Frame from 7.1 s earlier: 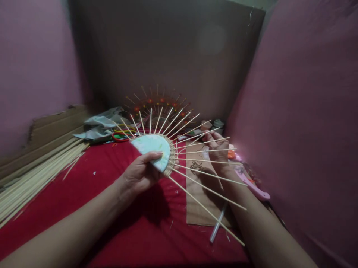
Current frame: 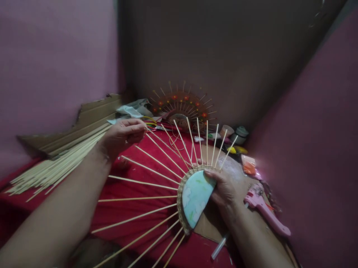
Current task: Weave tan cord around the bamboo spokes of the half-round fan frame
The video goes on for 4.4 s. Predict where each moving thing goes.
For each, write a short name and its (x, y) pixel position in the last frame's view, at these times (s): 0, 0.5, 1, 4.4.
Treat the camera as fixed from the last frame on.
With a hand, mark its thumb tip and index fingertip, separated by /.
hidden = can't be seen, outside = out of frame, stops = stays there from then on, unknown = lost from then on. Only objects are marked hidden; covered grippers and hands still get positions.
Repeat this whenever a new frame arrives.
half-round fan frame with bamboo spokes: (195, 194) (201, 189) (204, 185) (200, 194)
tan cord: (159, 138) (166, 143) hidden hidden
left hand: (145, 127)/(146, 130) (153, 139)/(151, 142) (168, 168)/(172, 163) (186, 171)/(183, 175)
right hand: (205, 172)/(201, 161) (211, 169)/(208, 155) (217, 166)/(215, 153) (217, 184)/(210, 181)

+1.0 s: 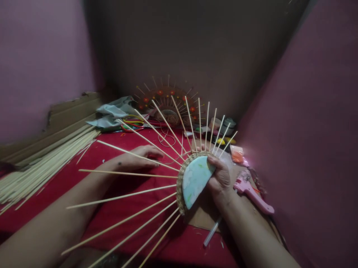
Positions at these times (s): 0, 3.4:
half-round fan frame with bamboo spokes: (195, 179) (190, 187)
left hand: (159, 166)/(163, 160) (176, 166)/(174, 171)
right hand: (207, 159)/(204, 146) (206, 176)/(199, 174)

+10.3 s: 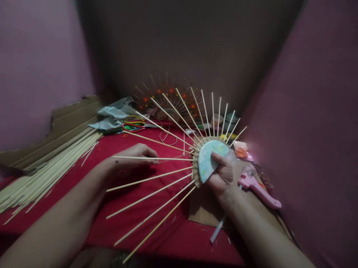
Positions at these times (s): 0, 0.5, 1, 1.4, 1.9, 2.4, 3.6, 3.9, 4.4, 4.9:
half-round fan frame with bamboo spokes: (210, 158) (205, 164) (207, 162) (212, 156) (216, 154) (216, 152) (203, 138) (204, 142) (196, 147) (188, 147)
tan cord: hidden hidden hidden (169, 155) (167, 155) (141, 163) hidden hidden hidden hidden
right hand: (210, 154)/(212, 146) (207, 162)/(204, 152) (208, 158)/(206, 151) (211, 151)/(210, 144) (216, 148)/(219, 141) (215, 147)/(219, 140) (204, 132)/(203, 124) (204, 138)/(204, 130) (196, 143)/(198, 138) (184, 150)/(185, 145)

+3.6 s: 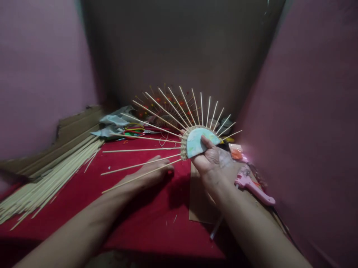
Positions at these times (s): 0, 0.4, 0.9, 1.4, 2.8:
half-round fan frame with bamboo spokes: (200, 141) (200, 145) (193, 149) (186, 149) (196, 147)
left hand: (172, 171)/(170, 175) (173, 157)/(179, 150) (181, 162)/(183, 157) (174, 157)/(176, 153) (152, 160)/(153, 161)
right hand: (200, 136)/(198, 128) (201, 141)/(200, 134) (193, 146)/(195, 142) (183, 152)/(184, 148) (195, 150)/(197, 143)

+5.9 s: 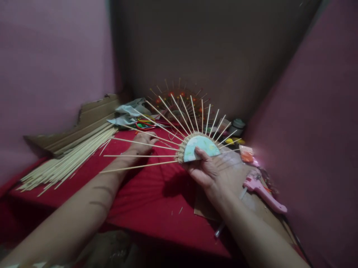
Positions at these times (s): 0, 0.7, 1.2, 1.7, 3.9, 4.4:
half-round fan frame with bamboo spokes: (199, 147) (204, 144) (209, 144) (214, 142) (204, 147) (203, 147)
tan cord: hidden (164, 159) (168, 165) (149, 155) (144, 139) (142, 133)
left hand: (156, 140)/(158, 140) (179, 153)/(177, 159) (182, 162)/(178, 168) (164, 144)/(162, 149) (140, 136)/(138, 138) (142, 131)/(140, 133)
right hand: (194, 148)/(196, 144) (201, 144)/(200, 139) (203, 142)/(205, 142) (206, 141)/(208, 139) (199, 146)/(199, 141) (198, 147)/(200, 143)

